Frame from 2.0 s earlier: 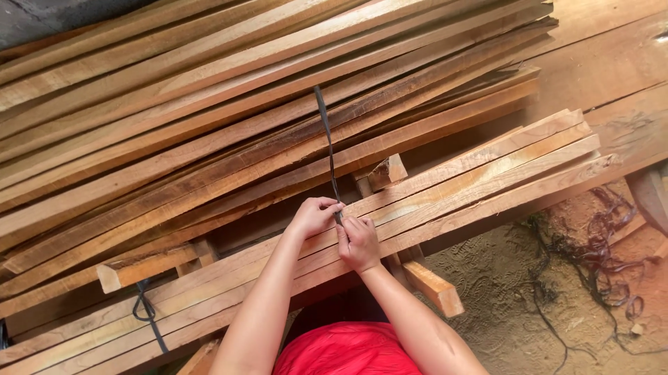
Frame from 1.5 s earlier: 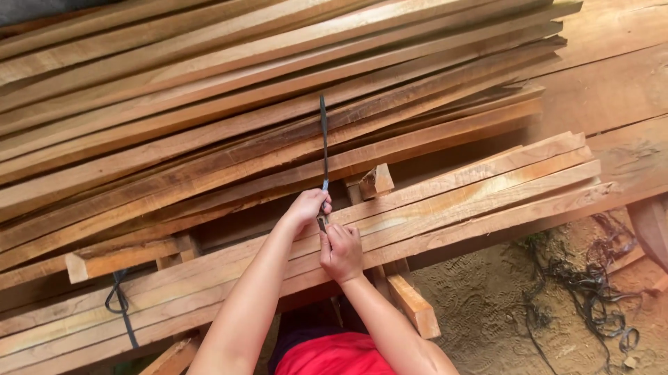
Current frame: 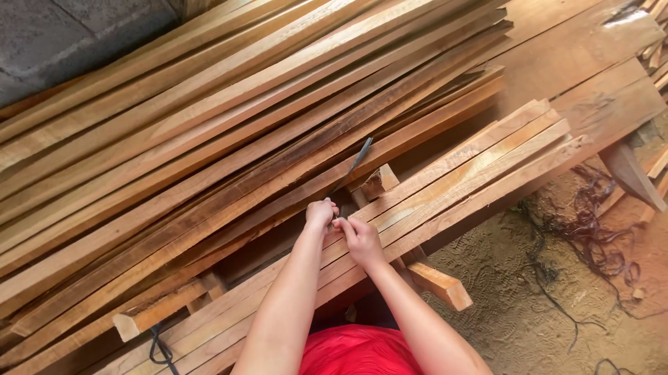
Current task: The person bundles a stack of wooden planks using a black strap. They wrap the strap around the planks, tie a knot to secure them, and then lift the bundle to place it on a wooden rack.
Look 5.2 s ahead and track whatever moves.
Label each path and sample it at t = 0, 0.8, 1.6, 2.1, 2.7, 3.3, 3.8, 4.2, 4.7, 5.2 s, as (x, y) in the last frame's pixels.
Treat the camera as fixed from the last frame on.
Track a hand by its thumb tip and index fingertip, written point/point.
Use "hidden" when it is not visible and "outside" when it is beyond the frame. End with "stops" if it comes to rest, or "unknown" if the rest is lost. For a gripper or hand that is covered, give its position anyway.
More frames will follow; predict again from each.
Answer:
left hand: (330, 200)/(335, 207) (340, 215)/(353, 205) (342, 211)/(343, 210) (343, 211)/(342, 212) (345, 214)/(348, 216) (346, 208)/(349, 211) (348, 197)/(351, 206) (340, 194)/(347, 203) (342, 199)/(344, 201) (340, 198)/(343, 199)
right hand: (341, 223)/(335, 225) (346, 211)/(345, 213) (342, 211)/(350, 210) (347, 211)/(350, 211) (342, 224)/(351, 223) (348, 212)/(351, 213) (348, 234)/(355, 246) (347, 234)/(351, 239) (353, 224)/(346, 229) (345, 243)/(341, 255)

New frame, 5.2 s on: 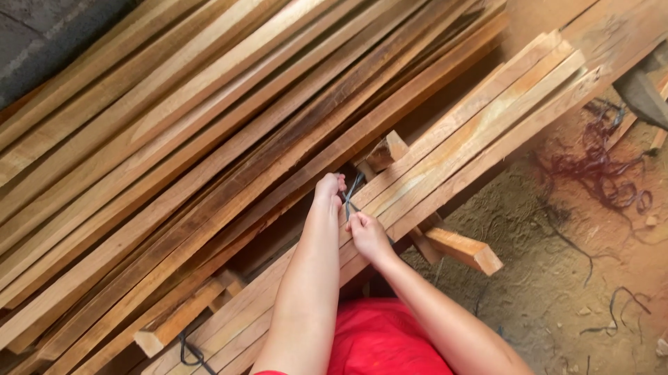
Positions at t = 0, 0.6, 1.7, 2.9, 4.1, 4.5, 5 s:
black strap: (348, 201) (347, 188) (359, 212) (355, 195) (361, 205) (353, 210) (354, 206)
left hand: (338, 174)/(340, 174) (347, 191)/(349, 199) (332, 283)/(342, 284) (299, 294)/(307, 281) (292, 302)/(305, 293) (333, 212)/(320, 213) (329, 212)/(329, 221)
right hand: (351, 222)/(350, 234) (337, 184)/(349, 185) (308, 249)/(302, 239) (297, 270)/(309, 233) (375, 232)/(371, 228) (399, 212)/(380, 214) (397, 209)/(384, 212)

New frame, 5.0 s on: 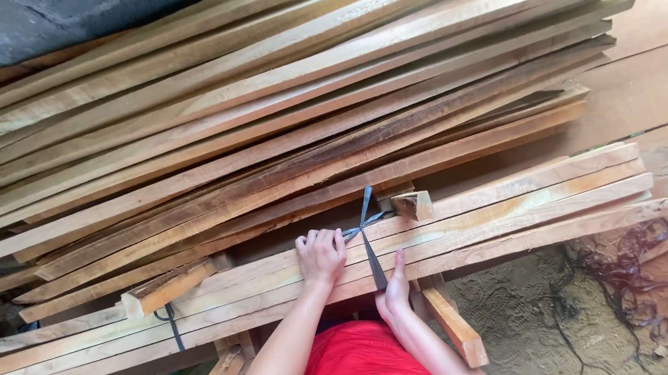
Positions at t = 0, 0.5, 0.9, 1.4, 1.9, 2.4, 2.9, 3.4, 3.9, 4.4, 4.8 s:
bundle of wooden planks: (324, 273) (315, 276) (307, 282) (310, 278) (310, 286) (323, 310) (325, 362) (334, 317) (346, 312) (348, 345) (331, 338)
black strap: (363, 235) (360, 236) (356, 240) (358, 225) (366, 234) (395, 294) (397, 337) (390, 299) (392, 300) (403, 319) (395, 320)
left hand: (338, 232)/(335, 240) (294, 279)/(283, 267) (243, 289)/(233, 278) (249, 285)/(234, 274) (266, 338)/(264, 333) (291, 327)/(299, 318) (321, 374)/outside (442, 266)/(434, 260) (440, 260)/(426, 255) (349, 295)/(345, 287) (301, 320)/(300, 329)
right hand: (402, 252)/(389, 250) (327, 320)/(329, 321) (241, 285)/(250, 256) (263, 271)/(280, 242) (269, 292)/(295, 249) (289, 361)/(301, 313) (324, 365)/(328, 351) (425, 286)/(405, 283) (430, 280)/(404, 278) (377, 372)/(382, 341) (333, 359)/(339, 318)

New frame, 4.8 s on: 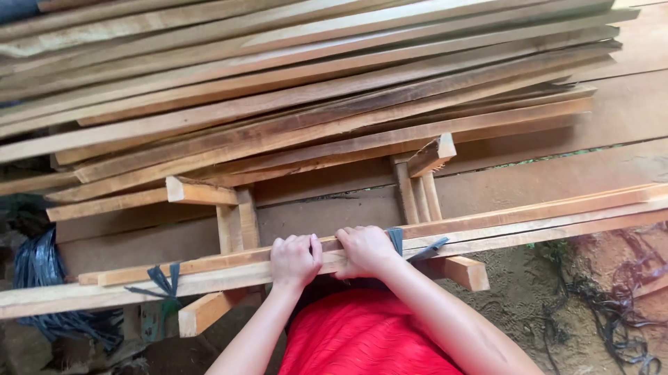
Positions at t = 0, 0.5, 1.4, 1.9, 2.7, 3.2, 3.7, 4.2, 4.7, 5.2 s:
bundle of wooden planks: (339, 254) (325, 255) (258, 262) (253, 267) (317, 263) (339, 260) (341, 260) (332, 258) (326, 265) (325, 245)
black strap: (400, 246) (389, 245) hidden hidden (383, 249) (415, 259) (416, 255) (407, 262) (404, 254) (383, 241)
left hand: (314, 235)/(311, 247) (299, 234)/(301, 235) (141, 283)/(166, 268) (151, 281)/(172, 263) (291, 310)/(293, 309) (309, 278)/(307, 244) (309, 277)/(308, 246) (295, 280)/(297, 282) (276, 268)/(296, 267) (281, 257)/(292, 258)
right hand: (338, 276)/(348, 243) (316, 258)/(328, 237) (126, 280)/(158, 253) (122, 278)/(157, 256) (290, 273)/(310, 249) (349, 280)/(351, 239) (355, 276)/(350, 240) (310, 239)/(332, 239) (308, 240)/(330, 249) (296, 228)/(335, 218)

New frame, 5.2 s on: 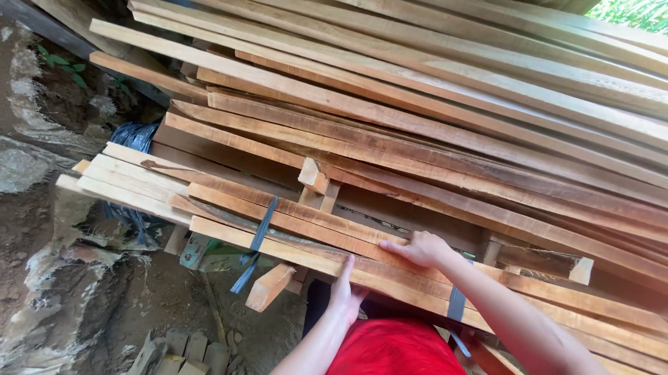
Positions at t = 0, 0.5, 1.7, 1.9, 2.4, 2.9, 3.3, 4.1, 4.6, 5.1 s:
bundle of wooden planks: (395, 273) (397, 272) (388, 258) (383, 249) (370, 243) (379, 256) (388, 269) (388, 269) (383, 267) (374, 264)
black strap: (456, 306) (458, 306) (446, 268) (435, 255) (438, 261) (440, 267) (445, 317) (446, 309) (442, 298) (431, 297)
left hand: (349, 259)/(350, 262) (351, 262)/(356, 258) (207, 226)/(233, 219) (209, 225)/(235, 219) (209, 225)/(238, 219) (227, 277)/(245, 275) (323, 263)/(330, 259) (315, 259)/(328, 253) (329, 277)/(336, 271) (370, 284)/(372, 275)
right hand: (383, 245)/(415, 254) (385, 246)/(401, 238) (232, 184)/(254, 189) (229, 184)/(254, 186) (221, 184)/(251, 187) (297, 233)/(298, 199) (339, 237)/(363, 223) (337, 228)/(354, 218) (398, 256)/(411, 242) (406, 262)/(419, 247)

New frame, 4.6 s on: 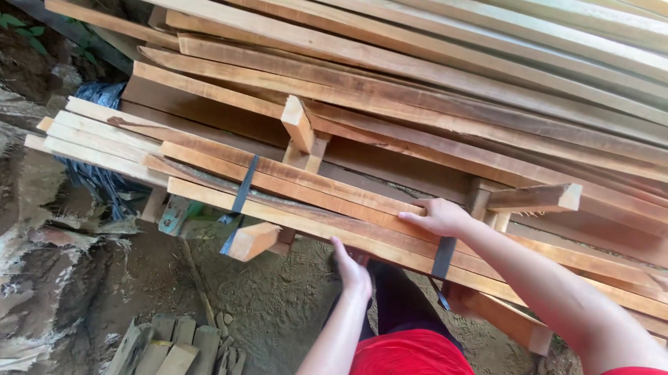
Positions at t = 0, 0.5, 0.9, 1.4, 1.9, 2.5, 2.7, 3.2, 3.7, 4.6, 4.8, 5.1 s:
bundle of wooden planks: (384, 231) (375, 230) (375, 232) (377, 229) (383, 233) (392, 233) (391, 230) (387, 257) (426, 261) (409, 253) (415, 261) (421, 266)
black strap: (444, 258) (432, 260) (432, 255) (433, 253) (442, 259) (449, 271) (449, 266) (457, 282) (486, 286) (447, 270) (452, 277) (474, 279)
left hand: (330, 242)/(337, 239) (372, 248)/(373, 243) (370, 247)/(376, 239) (374, 246)/(373, 243) (380, 248)/(380, 249) (349, 258)/(354, 250) (348, 258)/(352, 251) (354, 266)/(361, 261) (470, 229)/(462, 230) (521, 273)/(488, 263) (516, 263)/(485, 261) (450, 247)/(432, 249)
right hand: (400, 217)/(412, 206) (407, 225)/(420, 214) (406, 225)/(417, 211) (409, 221)/(419, 209) (393, 215)/(399, 207) (391, 218)/(405, 213) (389, 225)/(408, 210) (381, 277)/(414, 247) (427, 289)/(441, 270) (503, 283)/(470, 266) (494, 288)/(468, 268) (447, 306)/(452, 300)

